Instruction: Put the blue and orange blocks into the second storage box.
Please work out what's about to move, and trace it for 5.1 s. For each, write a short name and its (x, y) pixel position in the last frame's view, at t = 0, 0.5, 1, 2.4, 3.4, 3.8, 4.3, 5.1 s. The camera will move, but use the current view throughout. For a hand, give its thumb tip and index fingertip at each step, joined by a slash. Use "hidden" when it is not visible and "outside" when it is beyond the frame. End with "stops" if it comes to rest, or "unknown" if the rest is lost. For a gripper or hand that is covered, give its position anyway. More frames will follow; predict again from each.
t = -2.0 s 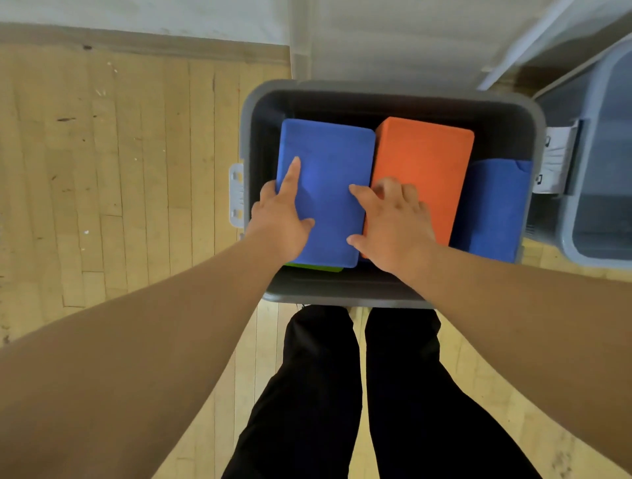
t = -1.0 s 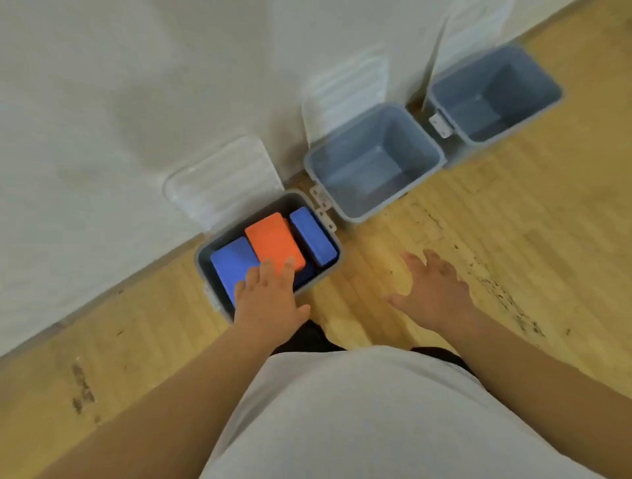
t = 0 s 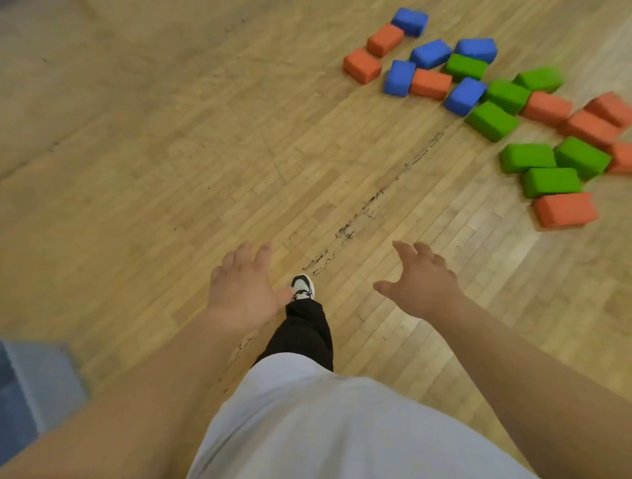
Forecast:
blue foam block: (399, 78) (399, 78) (399, 78) (399, 78) (404, 76) (407, 65) outside outside
orange foam block: (431, 84) (431, 84) (431, 84) (431, 84) (430, 85) (433, 78) outside outside
left hand: (293, 283)/(267, 237) (343, 125)/(333, 92) (437, 49)/(422, 25) outside (406, 74)/(405, 62) (408, 61)/(411, 54) outside outside
right hand: (375, 282)/(398, 240) (406, 134)/(435, 109) (493, 64)/(515, 42) outside (422, 83)/(423, 73) (426, 72)/(423, 68) outside outside

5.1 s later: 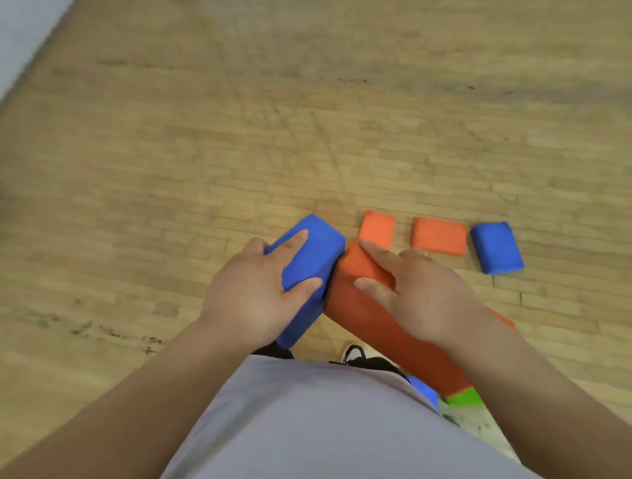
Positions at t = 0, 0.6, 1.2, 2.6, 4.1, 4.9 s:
blue foam block: (306, 272) outside hidden hidden outside outside
orange foam block: (405, 318) outside hidden outside outside outside
left hand: (313, 272)/(298, 221) outside unknown
right hand: (358, 277)/(363, 235) outside unknown

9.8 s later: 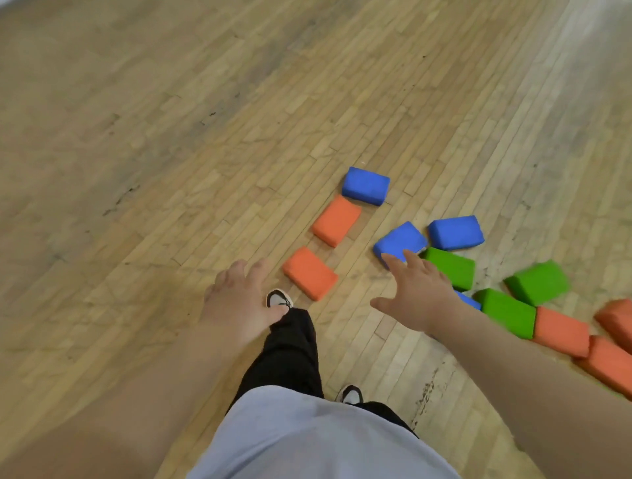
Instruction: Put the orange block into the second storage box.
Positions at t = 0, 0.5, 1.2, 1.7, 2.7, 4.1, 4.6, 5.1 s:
orange foam block: (310, 274) (310, 274) (312, 274) (316, 274) (325, 222) hidden hidden hidden
orange foam block: (337, 220) (337, 220) (337, 220) (346, 222) (370, 276) hidden hidden hidden
left hand: (288, 302)/(263, 255) (297, 225)/(281, 197) (315, 259)/(299, 250) (315, 263)/(303, 250) (338, 215)/(344, 185) unknown
right hand: (369, 298)/(386, 250) (338, 211)/(339, 183) (338, 237)/(310, 224) (334, 238)/(316, 226) (364, 245)/(390, 226) unknown

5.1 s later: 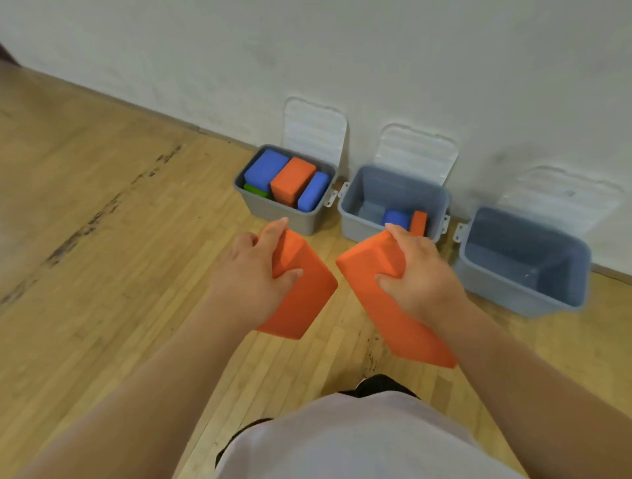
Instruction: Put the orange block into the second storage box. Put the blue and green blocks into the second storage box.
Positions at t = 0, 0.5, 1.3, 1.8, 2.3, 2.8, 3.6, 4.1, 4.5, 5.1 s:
orange foam block: (294, 286) (346, 140) (379, 114) (365, 166) (380, 178) (399, 198) (405, 198) stops
orange foam block: (395, 298) (411, 201) (411, 182) (372, 204) stops
left hand: (302, 264)/(280, 212) (354, 139)/(352, 108) (378, 126)/(379, 110) (367, 171)/(371, 161) (384, 175)/(387, 170) (390, 209)/(386, 191) (379, 163)/(381, 156) (397, 88)/(398, 77) (427, 103)/(416, 91) (414, 190)/(377, 190)
right hand: (378, 273)/(392, 221) (407, 162)/(427, 136) (417, 145)/(433, 137) (381, 188)/(393, 187) (386, 195)/(391, 187) (405, 210)/(415, 201) (401, 178)/(409, 178) (429, 103)/(445, 112) (467, 110)/(474, 105) (436, 165)/(412, 159)

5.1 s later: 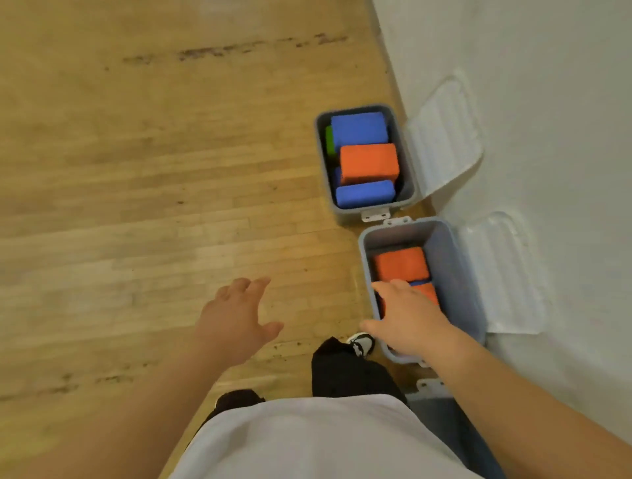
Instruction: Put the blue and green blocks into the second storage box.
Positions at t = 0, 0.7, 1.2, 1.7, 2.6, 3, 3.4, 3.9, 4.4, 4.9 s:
left hand: (283, 316)/(265, 269) outside outside outside outside outside outside outside outside outside
right hand: (358, 322)/(370, 283) outside outside outside outside outside outside outside outside outside

